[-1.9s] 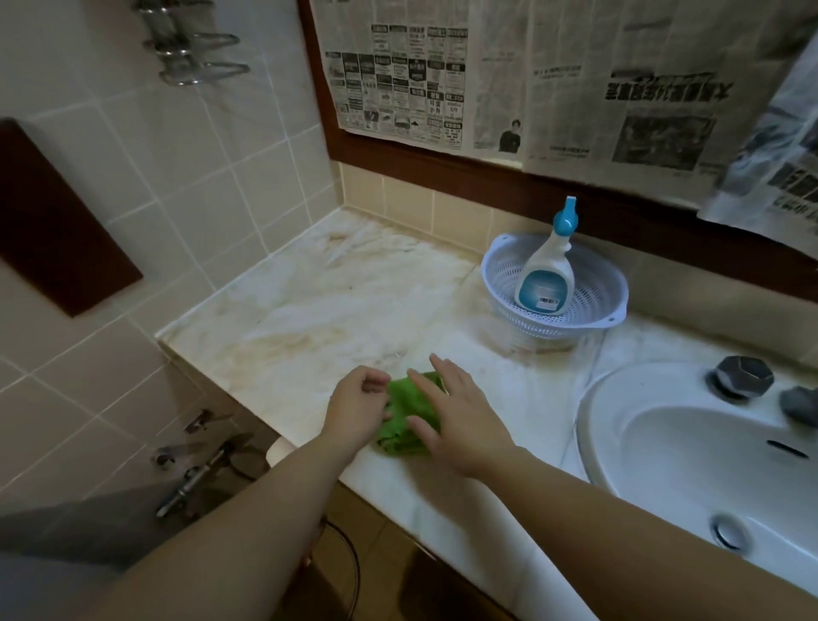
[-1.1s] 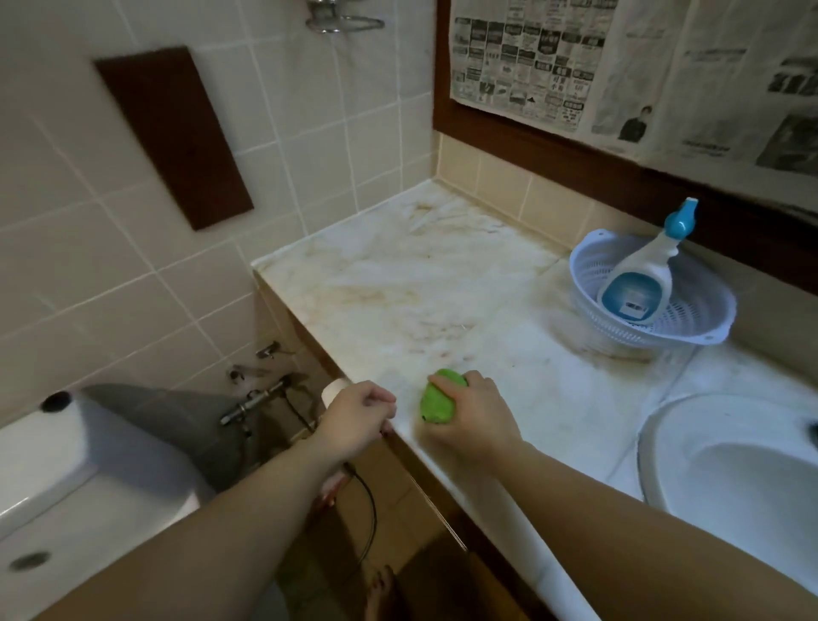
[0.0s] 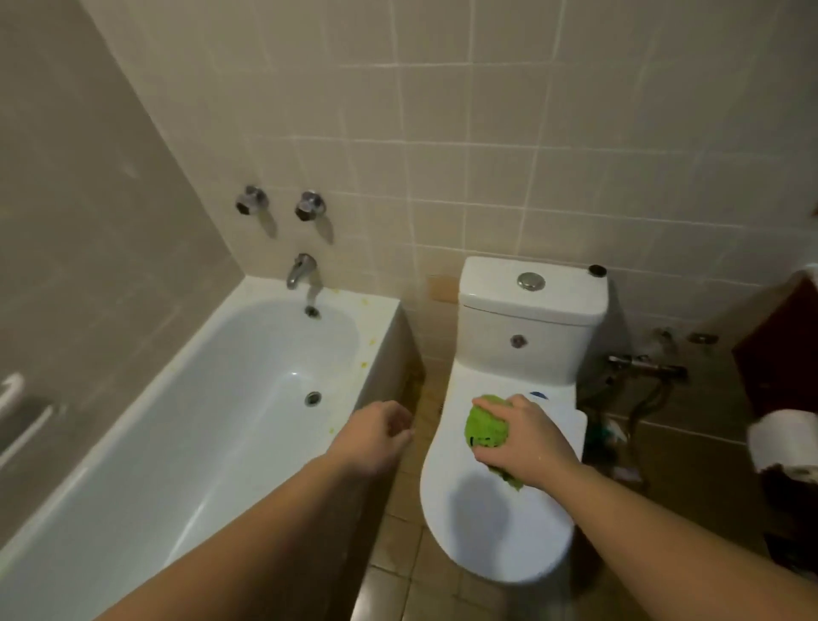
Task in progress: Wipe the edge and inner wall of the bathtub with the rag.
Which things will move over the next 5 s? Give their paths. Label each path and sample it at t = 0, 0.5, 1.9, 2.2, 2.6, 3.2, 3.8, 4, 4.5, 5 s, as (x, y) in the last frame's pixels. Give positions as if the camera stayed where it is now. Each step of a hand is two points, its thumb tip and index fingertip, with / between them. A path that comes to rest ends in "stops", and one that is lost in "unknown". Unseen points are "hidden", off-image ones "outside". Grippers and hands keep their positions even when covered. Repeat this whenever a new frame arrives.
green rag: (488, 430) (392, 375) (366, 323) (368, 312) (371, 312) (371, 324) (376, 310) (373, 338) (358, 362) (354, 374)
left hand: (415, 429)/(411, 418) (323, 397)/(313, 381) (365, 366)/(356, 354) (368, 367)/(358, 358) (369, 368)/(359, 358) (368, 371)/(358, 357) (368, 379)/(354, 372) (367, 383)/(353, 374) (362, 395)/(349, 388) (358, 406)/(343, 404)
right hand: (473, 450)/(473, 398) (378, 388)/(384, 351) (365, 334)/(360, 318) (365, 322)/(364, 306) (369, 321)/(367, 305) (372, 336)/(364, 319) (374, 321)/(371, 306) (381, 349)/(364, 335) (359, 372)/(350, 359) (359, 384)/(345, 372)

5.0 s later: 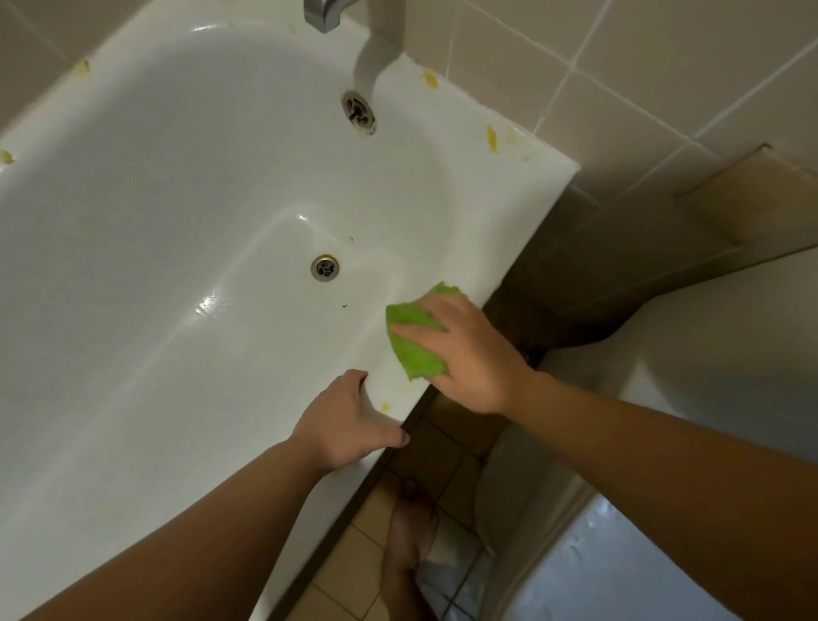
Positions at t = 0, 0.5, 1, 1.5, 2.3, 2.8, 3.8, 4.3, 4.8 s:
green rag: (418, 333) (446, 307) (421, 346) (393, 376) (324, 451) (321, 454) (348, 426) (319, 491) (339, 458)
left hand: (410, 438)/(374, 380) (397, 455)/(369, 408) (385, 479)/(349, 412) (356, 519)/(323, 455) (323, 570)/(286, 494) (296, 608)/(252, 529) outside/(231, 556) outside/(238, 565) outside/(238, 555)
right hand: (423, 361)/(399, 321) (462, 330)/(434, 290) (432, 375)/(403, 331) (409, 404)/(376, 362) (308, 471)/(313, 457) (311, 477)/(319, 445) (341, 454)/(337, 425) (338, 535)/(295, 508) (351, 491)/(316, 461)

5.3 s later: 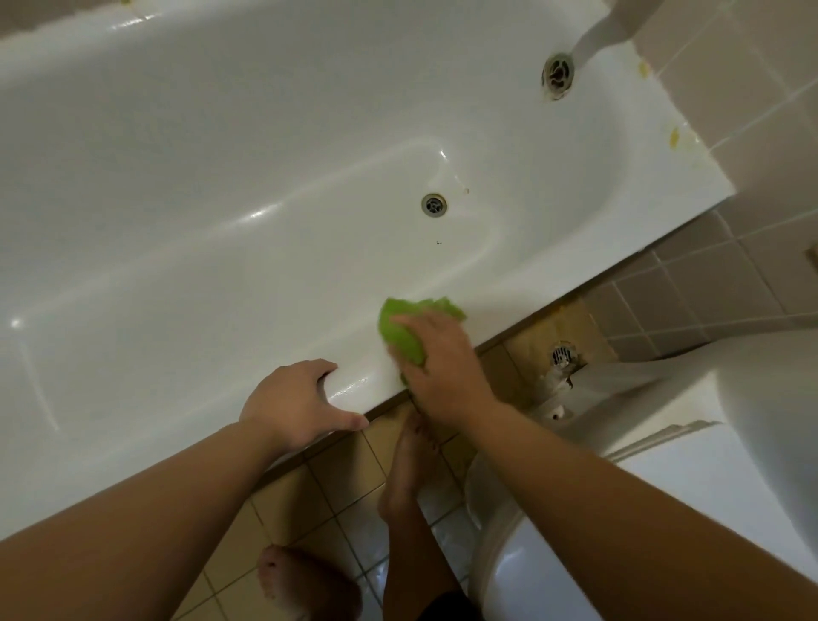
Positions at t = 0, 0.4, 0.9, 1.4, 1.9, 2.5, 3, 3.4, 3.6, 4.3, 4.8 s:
green rag: (409, 327) (464, 296) (462, 301) (459, 309) (470, 299) (400, 324) (371, 349) (243, 434) (352, 365) (320, 385) (310, 406)
left hand: (372, 418)/(336, 359) (359, 421)/(325, 366) (316, 444)/(291, 397) (289, 463)/(260, 416) (292, 461)/(258, 418) (290, 463)/(263, 415) (247, 489)/(216, 441) (192, 521)/(163, 479) (182, 526)/(151, 481) (171, 530)/(141, 487) (181, 527)/(147, 479)
right hand: (392, 345)/(394, 321) (435, 311)/(449, 291) (433, 317)/(448, 299) (428, 323)/(444, 296) (437, 315)/(459, 286) (389, 327)/(398, 306) (358, 369)/(366, 341) (252, 461)/(234, 434) (335, 381)/(349, 351) (301, 403)/(307, 377) (292, 434)/(292, 398)

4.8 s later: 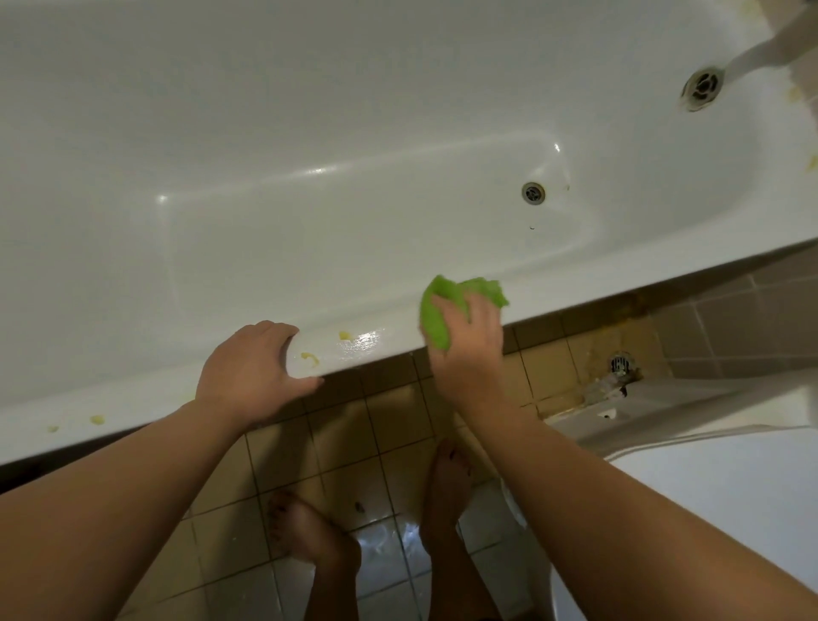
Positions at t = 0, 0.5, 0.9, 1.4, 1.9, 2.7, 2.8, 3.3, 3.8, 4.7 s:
green rag: (451, 307) (452, 319) (448, 329) (496, 310) (510, 291) (509, 299) (538, 284) (521, 297) (453, 321) (526, 296)
right hand: (429, 328)/(437, 297) (441, 350)/(438, 313) (436, 361)/(437, 320) (478, 327)/(494, 294) (493, 302)/(512, 280) (492, 313)/(504, 282) (526, 292)/(539, 274) (499, 305)/(515, 288) (436, 338)/(440, 308) (512, 301)/(526, 281)

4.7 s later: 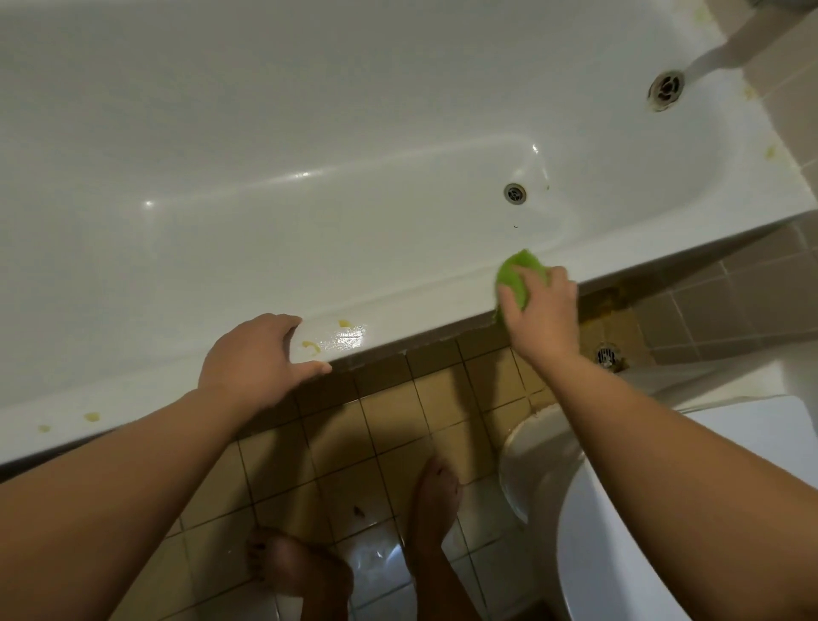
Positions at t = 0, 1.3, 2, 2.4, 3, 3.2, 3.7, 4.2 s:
green rag: (519, 279) (471, 286) (296, 334) (402, 292) (323, 316) (260, 336) (196, 360) (166, 363)
left hand: (337, 364)/(300, 318) (343, 363)/(303, 319) (294, 373)/(269, 338) (271, 376)/(242, 323) (218, 393)/(195, 339) (198, 399)/(178, 344) (143, 425)/(127, 387) (122, 426)/(114, 389)
right hand: (506, 284)/(517, 266) (457, 299)/(465, 272) (275, 358)/(278, 329) (380, 301)/(395, 289) (298, 330)/(312, 307) (242, 342)/(256, 317) (179, 387)/(183, 349) (150, 395)/(157, 360)

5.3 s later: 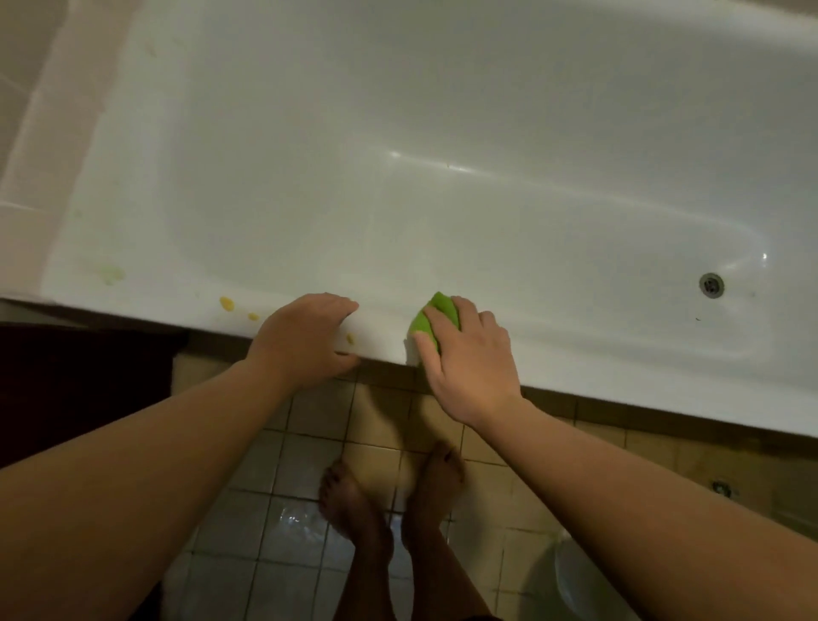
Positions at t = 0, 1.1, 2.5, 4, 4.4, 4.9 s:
green rag: (436, 319) (391, 333) (365, 325) (327, 309) (311, 312) (198, 294)
left hand: (358, 355)/(353, 303) (359, 362)/(346, 309) (233, 332)/(228, 265) (233, 334)/(222, 268) (219, 326)/(215, 263) (168, 323)/(159, 265)
right hand: (421, 331)/(428, 308) (370, 360)/(376, 318) (339, 342)/(359, 307) (307, 287)/(320, 270) (291, 346)/(298, 292) (174, 325)/(190, 270)

